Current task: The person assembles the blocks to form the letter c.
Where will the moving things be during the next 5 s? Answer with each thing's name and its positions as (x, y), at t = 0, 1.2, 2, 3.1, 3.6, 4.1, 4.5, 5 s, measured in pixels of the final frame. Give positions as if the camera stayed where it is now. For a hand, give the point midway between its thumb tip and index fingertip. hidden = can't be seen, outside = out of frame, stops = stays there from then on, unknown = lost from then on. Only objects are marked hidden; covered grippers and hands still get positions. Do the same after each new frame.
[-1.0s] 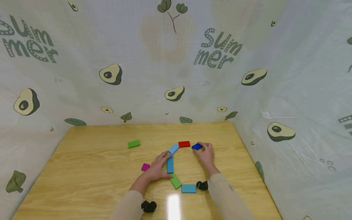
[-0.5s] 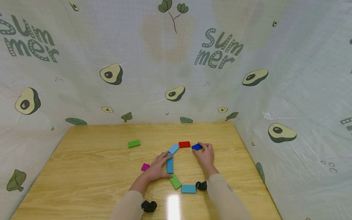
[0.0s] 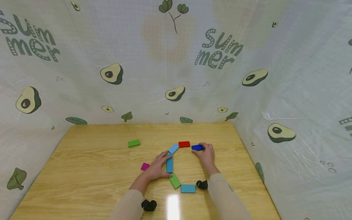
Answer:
left hand: (173, 168) (173, 167) (173, 167) (173, 165) (161, 155) (144, 154) (134, 156) (125, 155)
right hand: (197, 149) (199, 150) (198, 150) (200, 149) (192, 143) (166, 145) (151, 148) (139, 147)

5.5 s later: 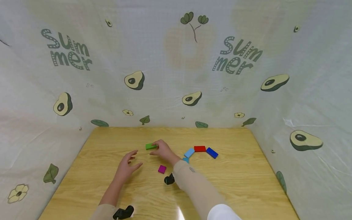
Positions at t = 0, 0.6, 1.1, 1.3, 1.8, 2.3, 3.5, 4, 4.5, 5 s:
green rectangular block: (151, 146) (150, 146) (150, 149) (150, 151) (154, 157) (163, 158) (188, 168) (198, 174) (209, 178) (218, 181)
left hand: (139, 159) (136, 159) (136, 159) (137, 160) (140, 160) (147, 161) (171, 165) (179, 167) (185, 172) (188, 173)
right hand: (150, 152) (149, 150) (150, 153) (151, 154) (155, 158) (165, 160) (190, 171) (202, 177) (213, 181) (221, 184)

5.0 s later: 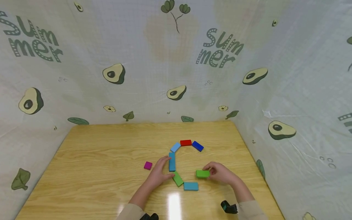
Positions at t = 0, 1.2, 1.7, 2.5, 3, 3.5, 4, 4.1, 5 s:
green rectangular block: (203, 174) (207, 182) stops
right hand: (206, 177) (211, 186) (209, 183) (208, 185) (207, 184) stops

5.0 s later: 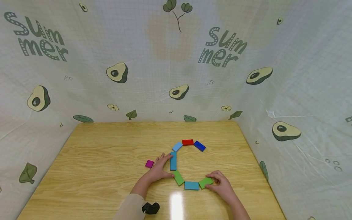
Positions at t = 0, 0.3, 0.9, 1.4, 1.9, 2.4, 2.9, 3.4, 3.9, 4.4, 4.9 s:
right hand: (207, 184) (207, 183) (207, 183) (207, 182) (207, 182) (207, 182) (207, 182) (207, 182) (208, 181) (198, 172) (180, 171)

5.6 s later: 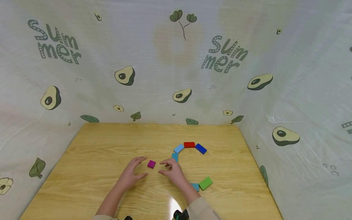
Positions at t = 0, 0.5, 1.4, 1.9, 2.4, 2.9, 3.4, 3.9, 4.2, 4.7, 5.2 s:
small magenta square block: (151, 164) (151, 164) (151, 164) (152, 164) (155, 163) (168, 164) (182, 163) (197, 164) (205, 166) (212, 169) (214, 173)
left hand: (146, 169) (144, 170) (142, 170) (143, 170) (148, 167) (157, 164) (166, 163) (174, 165) (177, 165) stops
right hand: (159, 170) (151, 170) (151, 168) (152, 169) (156, 167) (169, 167) (183, 168) (198, 168) (207, 170) (215, 174) (217, 178)

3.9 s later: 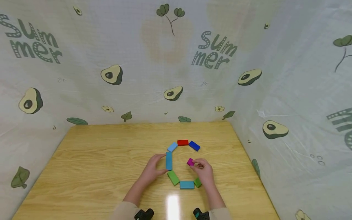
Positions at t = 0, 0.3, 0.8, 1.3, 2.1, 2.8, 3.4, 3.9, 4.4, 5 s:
small magenta square block: (190, 162) (198, 163) (206, 166) (208, 170) stops
right hand: (192, 166) (201, 168) (209, 171) (211, 174) stops

